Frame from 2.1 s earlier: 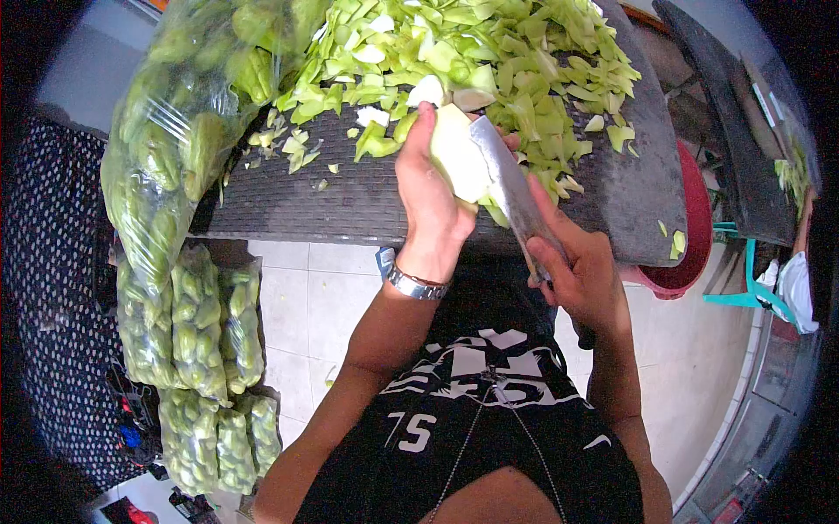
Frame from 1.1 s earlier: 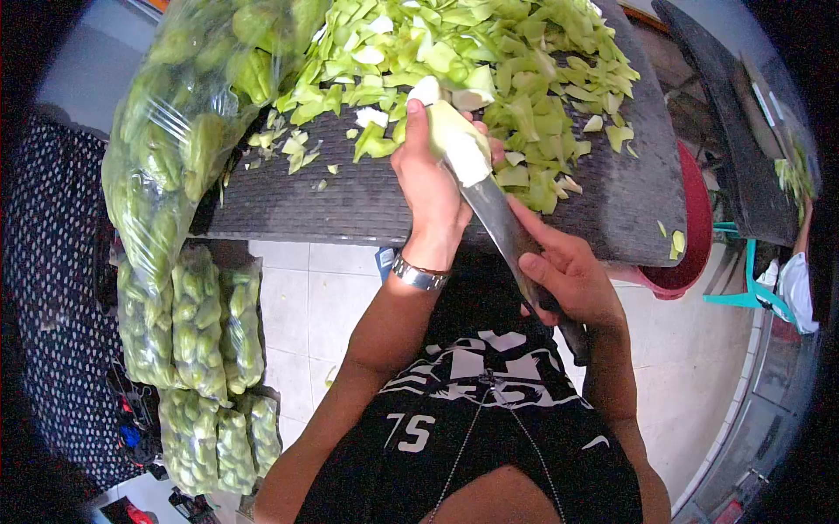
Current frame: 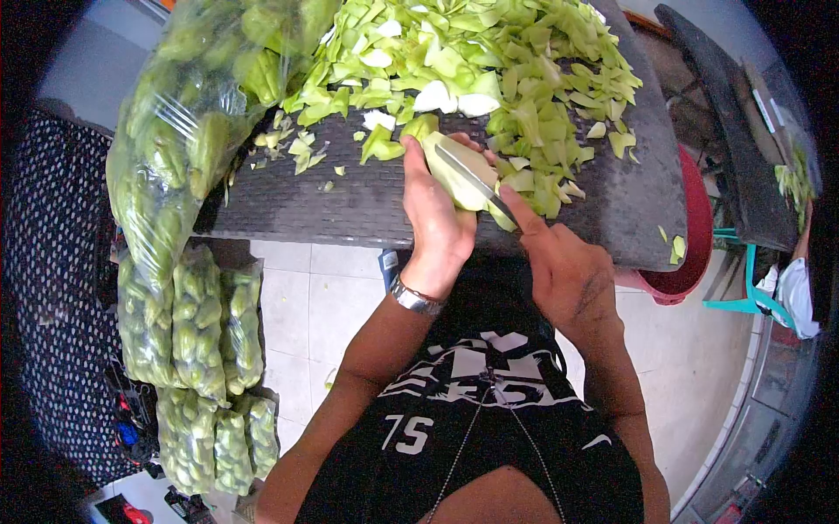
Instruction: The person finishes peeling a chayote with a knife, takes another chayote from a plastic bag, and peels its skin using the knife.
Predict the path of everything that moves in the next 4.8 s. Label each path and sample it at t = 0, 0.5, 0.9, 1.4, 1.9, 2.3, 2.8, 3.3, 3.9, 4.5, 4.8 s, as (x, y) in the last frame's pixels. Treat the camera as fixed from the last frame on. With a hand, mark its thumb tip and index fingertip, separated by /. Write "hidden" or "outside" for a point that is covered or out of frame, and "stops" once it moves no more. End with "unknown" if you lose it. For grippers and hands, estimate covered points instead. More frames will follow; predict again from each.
large knife with black handle: (501, 204) (572, 198) (572, 205) (575, 205) (570, 202) (571, 200) (575, 199) (606, 196) (614, 191) (518, 223) (564, 159)
pale peeled chayote: (460, 170) (446, 172) (454, 69) (703, 219) hidden hidden hidden hidden hidden hidden hidden
long green chayote: (262, 76) (262, 76) (262, 76) (262, 76) (260, 68) (266, 52) (247, 50) (322, 157) (426, 167) (501, 195) (498, 230)
left hand: (403, 139)/(463, 134) (397, 142)/(445, 141) (414, 48)/(421, 44) (691, 133)/(686, 150) (265, 80)/(254, 67) (254, 87)/(276, 62) (250, 46)/(246, 30) (251, 118)/(331, 95) (412, 139)/(442, 141) (498, 247)/(491, 195) (508, 273)/(503, 204)
right hand: (535, 244)/(514, 191) (584, 230)/(584, 174) (570, 222)/(575, 188) (572, 219)/(568, 206) (566, 211)/(565, 193) (568, 214)/(565, 194) (572, 215)/(567, 198) (612, 194)/(595, 179) (616, 159)/(559, 173) (504, 257)/(555, 229) (559, 170)/(581, 189)

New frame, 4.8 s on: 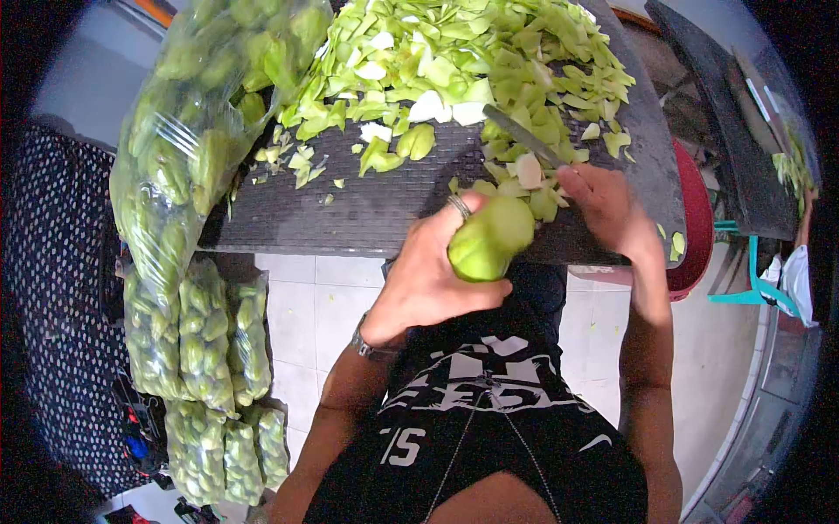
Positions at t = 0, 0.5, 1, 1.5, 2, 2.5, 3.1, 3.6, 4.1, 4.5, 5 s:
large knife with black handle: (557, 162) (568, 209) (575, 163) (517, 210) (507, 234) (550, 153) (523, 184) (509, 261) (546, 164) (529, 188) (517, 218)
long green chayote: (492, 237) (416, 162) (452, 163) (501, 201) (497, 213) (495, 220) (460, 208) (479, 221) (468, 228) (460, 208) (474, 222)
left hand: (505, 278)/(498, 211) (325, 155)/(406, 120) (388, 158)/(466, 139) (511, 243)/(499, 184) (530, 252)/(490, 174) (513, 266)/(491, 185) (483, 201)/(488, 172) (500, 263)/(494, 199) (490, 282)/(488, 212) (409, 159)/(482, 174) (419, 165)/(501, 189)
right hand: (552, 174)/(576, 191) (547, 202)/(556, 204) (562, 182)/(565, 192) (515, 250)/(547, 208) (506, 269)/(544, 226) (548, 171)/(578, 179) (528, 208)/(557, 205) (506, 300)/(541, 239) (545, 180)/(571, 188) (529, 217)/(561, 208) (512, 255)/(547, 211)

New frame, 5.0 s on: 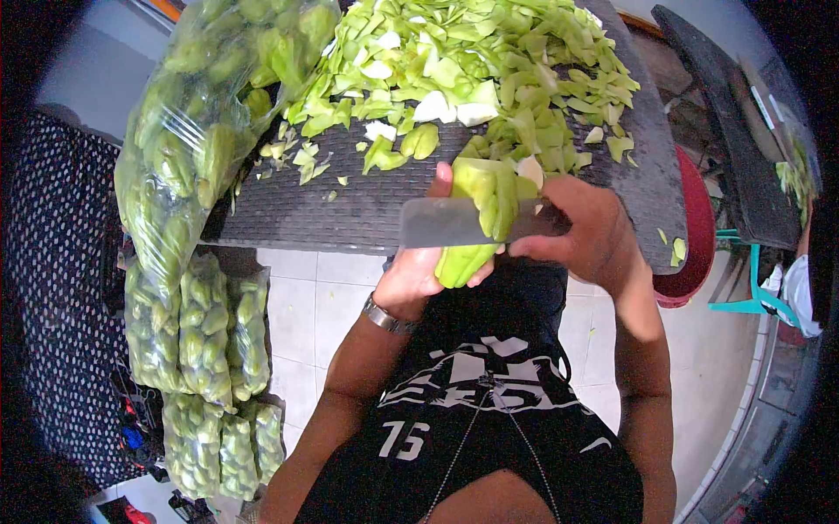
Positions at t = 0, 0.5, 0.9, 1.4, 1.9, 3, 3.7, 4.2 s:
large knife with black handle: (518, 219) (572, 152) (575, 151) (558, 153) (546, 259) (513, 127) (339, 108) (362, 129)
long green chayote: (475, 220) (459, 202) (446, 204) (520, 273) (391, 219) (485, 250) (354, 217) (367, 230)
pile of green chayote peels: (476, 72) (476, 72) (476, 72) (476, 72) (476, 72) (476, 72) (459, 58) (444, 53)
left hand: (423, 164)/(503, 190) (402, 157)/(482, 168) (360, 163)/(443, 137) (465, 211)/(543, 247) (340, 213)/(416, 179) (477, 241)/(508, 223) (352, 225)/(377, 180) (366, 238)/(397, 188)
right hand: (512, 255)/(548, 212) (576, 164)/(598, 183) (577, 165)/(595, 196) (563, 194)/(568, 175) (567, 284)/(569, 252) (515, 119)/(504, 120) (521, 164)/(493, 141) (562, 65)/(550, 56)

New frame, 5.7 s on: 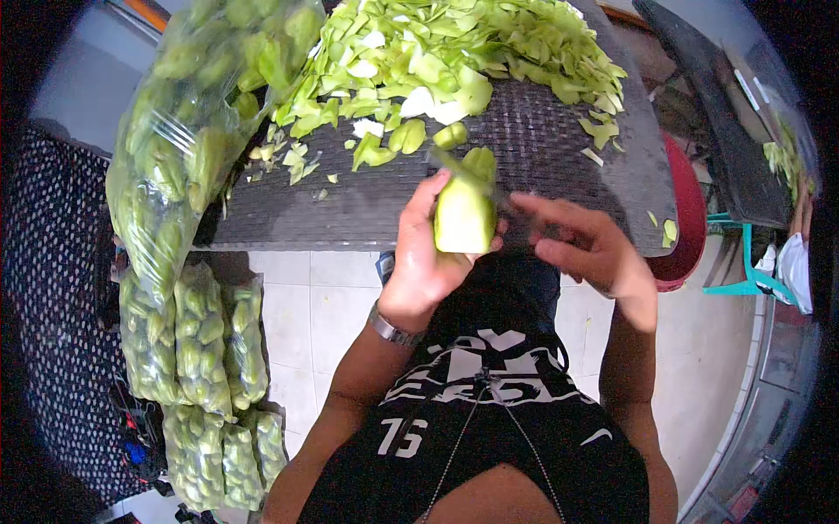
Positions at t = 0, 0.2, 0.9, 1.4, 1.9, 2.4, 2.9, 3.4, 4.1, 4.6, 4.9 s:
large knife with black handle: (509, 210) (513, 218) (493, 242) (495, 234) (549, 169) (486, 206) (483, 197) (491, 191) (478, 196) (547, 145) (480, 222)
long green chayote: (465, 204) (468, 195) (463, 183) (466, 184) (474, 203) (469, 190) (463, 184) (460, 188) (465, 184) (451, 189) (459, 177)
left hand: (441, 168)/(481, 173) (432, 169)/(474, 173) (429, 164)/(471, 167) (432, 167)/(474, 170) (449, 174)/(486, 182) (430, 172)/(467, 170) (422, 163)/(461, 163) (422, 163)/(461, 166) (429, 166)/(459, 167) (421, 164)/(462, 171) (418, 154)/(467, 152)
right hand: (537, 254)/(519, 197) (534, 256)/(516, 204) (514, 278)/(497, 233) (513, 271)/(499, 227) (561, 193)/(550, 163) (518, 241)/(494, 197) (523, 231)/(499, 181) (523, 235)/(499, 185) (515, 229)/(488, 184) (565, 172)/(552, 141) (502, 260)/(485, 207)

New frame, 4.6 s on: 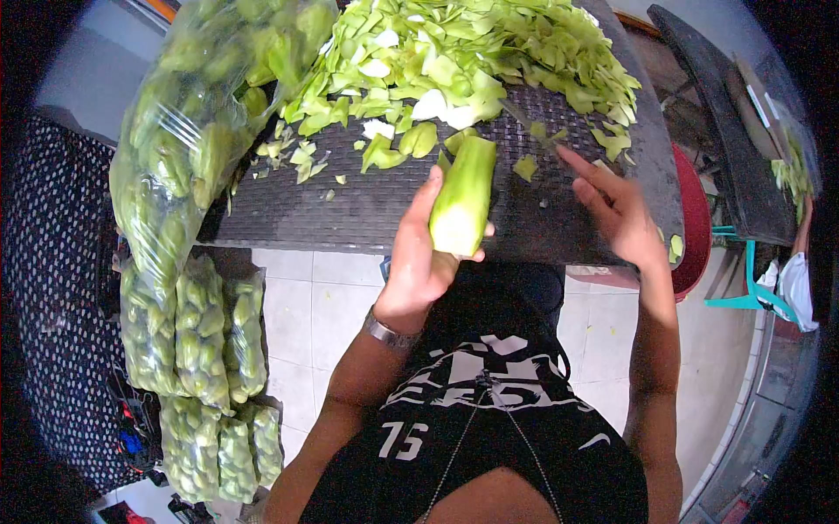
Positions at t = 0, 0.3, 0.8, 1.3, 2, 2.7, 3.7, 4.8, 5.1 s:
large knife with black handle: (561, 157) (491, 234) (499, 219) (502, 224) (574, 182) (533, 184) (491, 239) (501, 223) (541, 171)
long green chayote: (463, 198) (471, 186) (477, 192) (482, 184) (473, 187) (474, 201) (468, 184) (477, 178) (483, 198)
left hand: (433, 171)/(474, 180) (430, 161)/(480, 160) (436, 174)/(481, 172) (451, 157)/(488, 153) (439, 155)/(492, 159) (443, 164)/(497, 172) (433, 153)/(475, 150) (443, 151)/(486, 143) (453, 158)/(502, 160)
right hand: (577, 185)/(566, 152) (511, 273)/(497, 220) (520, 251)/(506, 207) (520, 264)/(508, 214) (578, 186)/(564, 167) (552, 214)/(538, 172) (505, 276)/(498, 224) (520, 261)/(512, 207) (555, 210)/(551, 167)

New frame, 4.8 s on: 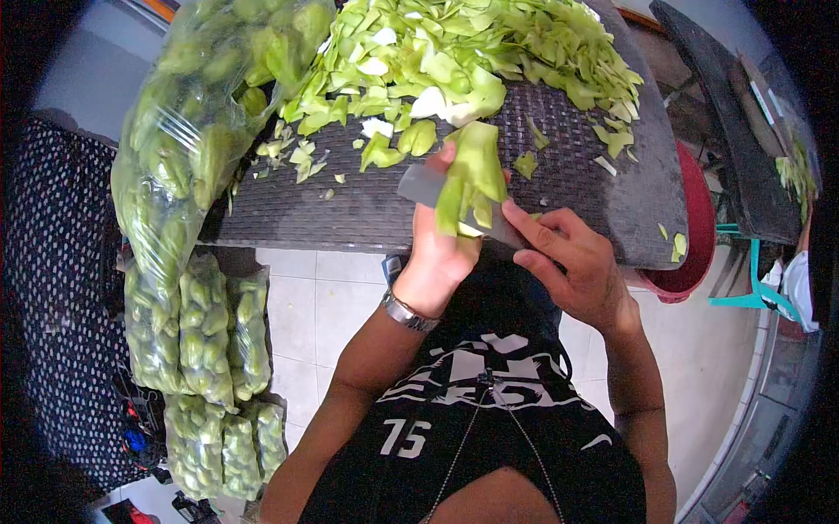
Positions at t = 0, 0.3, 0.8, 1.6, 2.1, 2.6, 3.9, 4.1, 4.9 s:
large knife with black handle: (498, 223) (540, 169) (494, 231) (507, 231) (510, 233) (532, 194) (534, 183) (490, 231) (536, 242)
long green chayote: (475, 177) (480, 197) (480, 177) (484, 184) (486, 180) (478, 191) (465, 180) (474, 175) (466, 180)
left hand: (440, 149)/(484, 141) (450, 157)/(500, 158) (448, 151)/(489, 149) (448, 161)/(484, 157) (448, 157)/(484, 149) (432, 157)/(483, 155) (431, 147)/(464, 141) (428, 149)/(469, 144) (436, 140)/(470, 151)
right hand: (519, 261)/(510, 207) (554, 209)/(549, 165) (517, 273)/(509, 217) (529, 264)/(518, 212) (528, 270)/(519, 217) (552, 235)/(546, 187) (546, 225)/(543, 182) (510, 266)/(508, 207) (553, 271)/(548, 217)

